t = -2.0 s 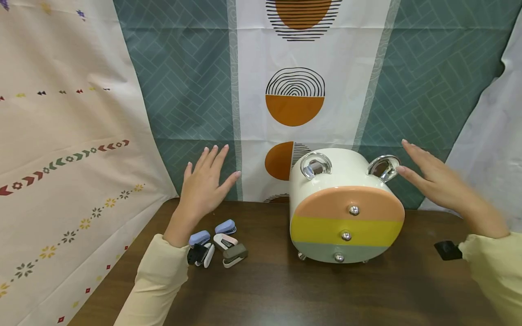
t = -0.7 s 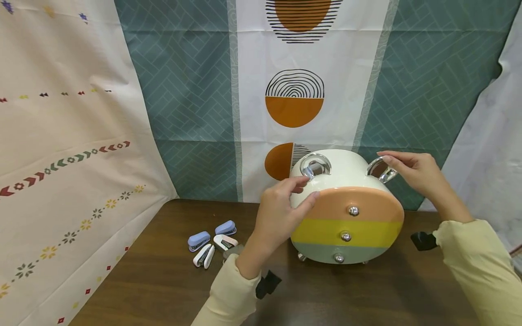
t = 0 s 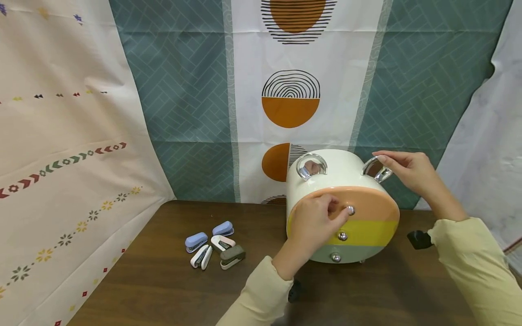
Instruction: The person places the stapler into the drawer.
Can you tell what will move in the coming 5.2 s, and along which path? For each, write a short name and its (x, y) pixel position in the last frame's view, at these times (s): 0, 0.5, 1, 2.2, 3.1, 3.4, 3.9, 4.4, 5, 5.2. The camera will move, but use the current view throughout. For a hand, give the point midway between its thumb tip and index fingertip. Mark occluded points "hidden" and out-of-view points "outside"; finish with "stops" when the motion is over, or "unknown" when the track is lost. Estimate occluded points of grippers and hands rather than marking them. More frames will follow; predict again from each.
orange drawer: (347, 205) (347, 204) (347, 204) (352, 223) (355, 228) stops
left hand: (343, 208) (346, 212) (346, 212) (354, 240) (363, 255) (344, 251) (283, 219) (269, 240) (258, 254) (254, 249)

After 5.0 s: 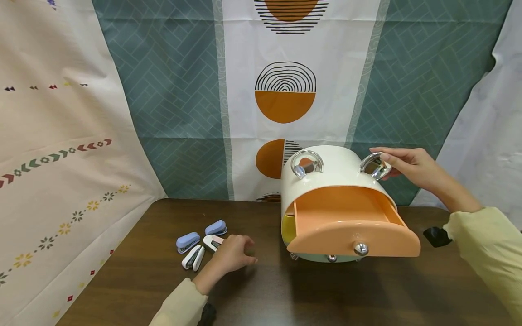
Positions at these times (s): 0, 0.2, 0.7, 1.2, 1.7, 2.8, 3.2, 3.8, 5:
olive-gray mini stapler: hidden hidden (226, 256) (228, 256) (241, 234) (299, 198) (328, 199) (335, 210) (329, 217)
left hand: (252, 254) (248, 250) (228, 251) (229, 252) (242, 230) (305, 199) (332, 200) (339, 213) (330, 209)

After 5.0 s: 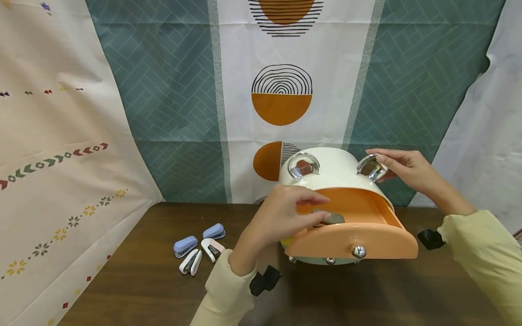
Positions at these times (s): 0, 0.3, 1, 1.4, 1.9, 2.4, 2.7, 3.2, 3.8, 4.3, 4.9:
orange drawer: (350, 231) (350, 231) (350, 231) (349, 230) (349, 230) (343, 213) (340, 205) stops
yellow drawer: (285, 231) (285, 231) (285, 231) (285, 231) (285, 231) (285, 231) (285, 231) (285, 231) (285, 231) (339, 232) (337, 234)
left hand: (327, 211) (342, 230) (357, 271) (352, 262) (354, 257) (345, 232) (341, 220) (339, 216) (336, 236) (332, 239) (332, 244)

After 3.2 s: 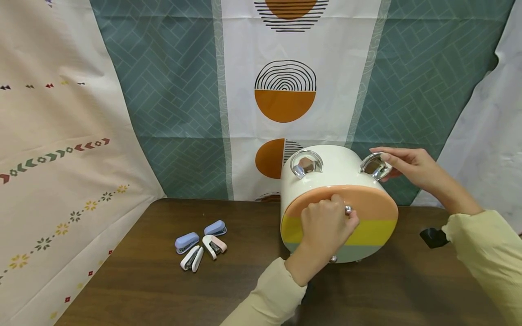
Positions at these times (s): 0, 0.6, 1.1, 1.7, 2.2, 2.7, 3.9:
yellow drawer: (360, 233) (360, 233) (342, 231) (341, 233) (343, 239) (348, 250) (351, 258)
left hand: (342, 214) (338, 235) (335, 238) (335, 243) (340, 257) (344, 278) (356, 301)

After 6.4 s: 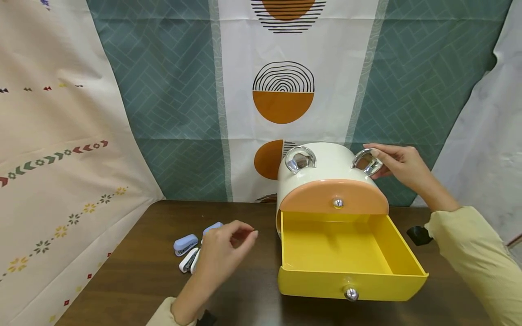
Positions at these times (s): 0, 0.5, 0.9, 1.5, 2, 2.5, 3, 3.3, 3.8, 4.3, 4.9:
white mini stapler: (189, 261) (189, 261) (194, 260) (205, 253) (236, 233) (292, 233) (330, 249) (327, 260) (323, 265) stops
left hand: (252, 235) (200, 252) (192, 263) (201, 252) (237, 234) (295, 232) (333, 254) (327, 265) (320, 248) (262, 221) (218, 229)

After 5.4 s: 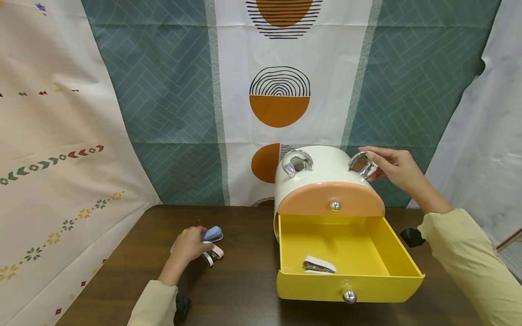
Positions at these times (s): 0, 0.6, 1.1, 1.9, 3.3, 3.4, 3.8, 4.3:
blue mini stapler: (212, 235) (214, 234) (218, 234) (220, 214) (335, 243) (345, 245) (350, 258) (355, 269)
left hand: (206, 240) (210, 238) (211, 236) (214, 216) (329, 248) (338, 248) (345, 257) (339, 257)

